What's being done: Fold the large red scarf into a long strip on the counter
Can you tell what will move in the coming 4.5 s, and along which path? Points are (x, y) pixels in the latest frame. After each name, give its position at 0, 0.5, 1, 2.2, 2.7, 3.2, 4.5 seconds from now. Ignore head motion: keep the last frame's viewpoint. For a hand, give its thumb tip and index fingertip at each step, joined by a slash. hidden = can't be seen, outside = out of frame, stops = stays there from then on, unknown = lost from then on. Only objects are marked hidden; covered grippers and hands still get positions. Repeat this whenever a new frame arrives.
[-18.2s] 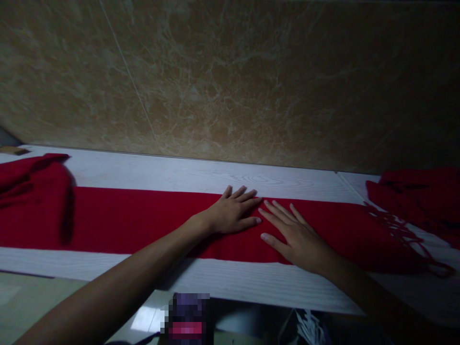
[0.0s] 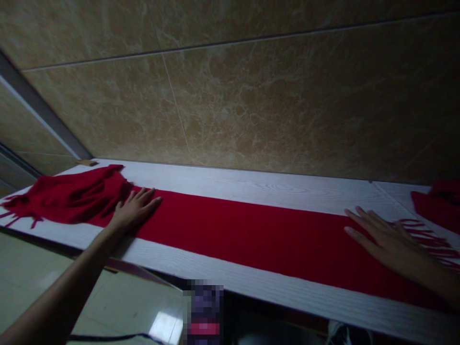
right hand: (346, 231)/(344, 214) (347, 230)/(346, 214) (347, 231)/(349, 215) (347, 230)/(348, 214) (348, 231)/(349, 214) (348, 230)/(350, 213) (331, 229)/(329, 210)

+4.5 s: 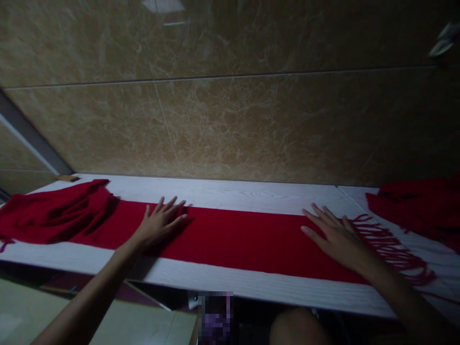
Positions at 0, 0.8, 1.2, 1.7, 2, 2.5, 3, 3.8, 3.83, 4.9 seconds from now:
long red fringed scarf: (226, 239) (224, 237) (180, 236) (175, 240) (170, 244) (193, 231) (191, 229) (192, 234) stops
left hand: (182, 217)/(181, 203) (214, 220)/(212, 204) (224, 232)/(222, 212) (224, 233)/(222, 212) (218, 215)/(215, 200) (253, 190)/(251, 189) (263, 216)/(263, 206) stops
right hand: (304, 228)/(304, 213) (296, 230)/(294, 214) (307, 239)/(305, 221) (374, 249)/(361, 227) (345, 226)/(336, 207) (301, 215)/(300, 197) (305, 221)/(302, 208) (321, 221)/(309, 212) (321, 221)/(309, 212) (318, 224)/(306, 214)

